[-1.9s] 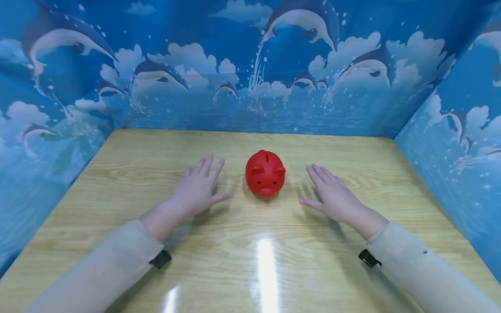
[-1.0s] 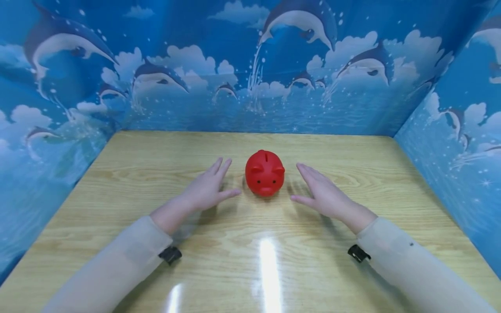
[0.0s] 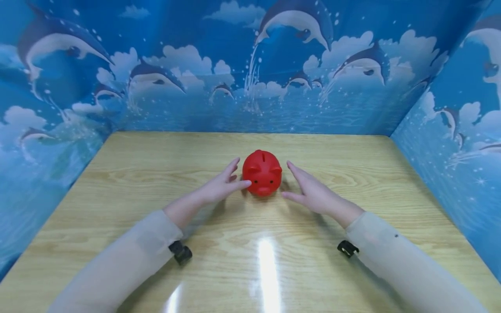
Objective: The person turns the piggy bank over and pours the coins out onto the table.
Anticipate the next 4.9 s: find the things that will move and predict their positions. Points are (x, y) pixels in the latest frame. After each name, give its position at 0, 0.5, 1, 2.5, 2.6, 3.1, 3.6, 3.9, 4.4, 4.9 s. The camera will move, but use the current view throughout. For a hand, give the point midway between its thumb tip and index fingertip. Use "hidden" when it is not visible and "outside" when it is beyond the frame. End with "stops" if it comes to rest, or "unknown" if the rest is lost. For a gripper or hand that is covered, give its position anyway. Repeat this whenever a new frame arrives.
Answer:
left hand: (245, 169) (252, 173) (256, 173) (257, 175) (257, 175) (257, 175) (256, 177) stops
right hand: (284, 176) (277, 175) (272, 175) (270, 179) (270, 179) (273, 183) stops

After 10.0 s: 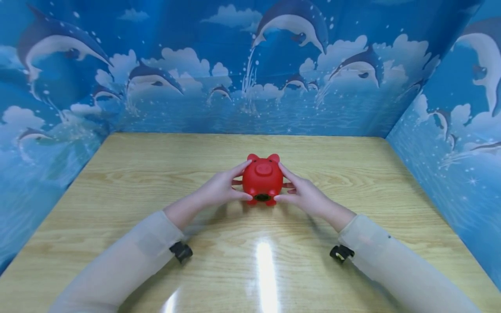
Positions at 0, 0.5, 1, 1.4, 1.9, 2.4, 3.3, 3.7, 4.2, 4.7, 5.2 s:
round black stopper plug: (262, 197) (263, 198) (263, 199) (263, 199) (264, 198) (264, 197) (264, 196) (264, 195) (265, 194) (265, 191) (265, 188)

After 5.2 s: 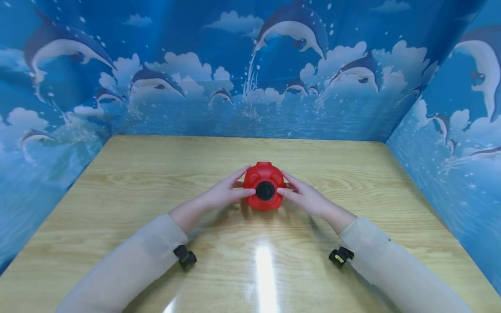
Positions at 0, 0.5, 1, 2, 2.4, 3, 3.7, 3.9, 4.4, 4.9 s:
right hand: (278, 180) (278, 178) (271, 189) (264, 193) stops

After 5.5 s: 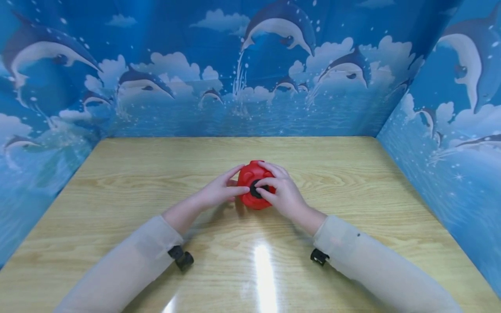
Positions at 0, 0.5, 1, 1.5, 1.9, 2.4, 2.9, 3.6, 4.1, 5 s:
round black stopper plug: (258, 189) (258, 189) (257, 188) (257, 189) (257, 189) (258, 189) (258, 188) (258, 188) (258, 188) (271, 187)
right hand: (255, 190) (255, 191) (254, 190) (255, 190) (255, 192) (257, 192) (256, 192) (257, 191) (258, 189) (268, 189)

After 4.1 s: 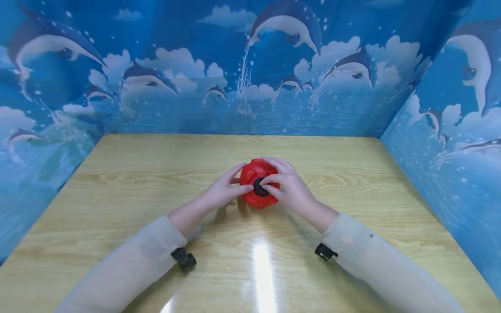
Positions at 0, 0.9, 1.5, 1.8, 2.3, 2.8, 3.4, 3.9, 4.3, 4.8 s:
round black stopper plug: (262, 187) (274, 186) (283, 186) (289, 187) (297, 187) (303, 188) (307, 188) (307, 187) (309, 186) (312, 186)
right hand: (261, 188) (271, 188) (281, 189) (288, 189) (296, 189) (302, 189) (306, 188) (306, 188) (309, 186) (311, 187)

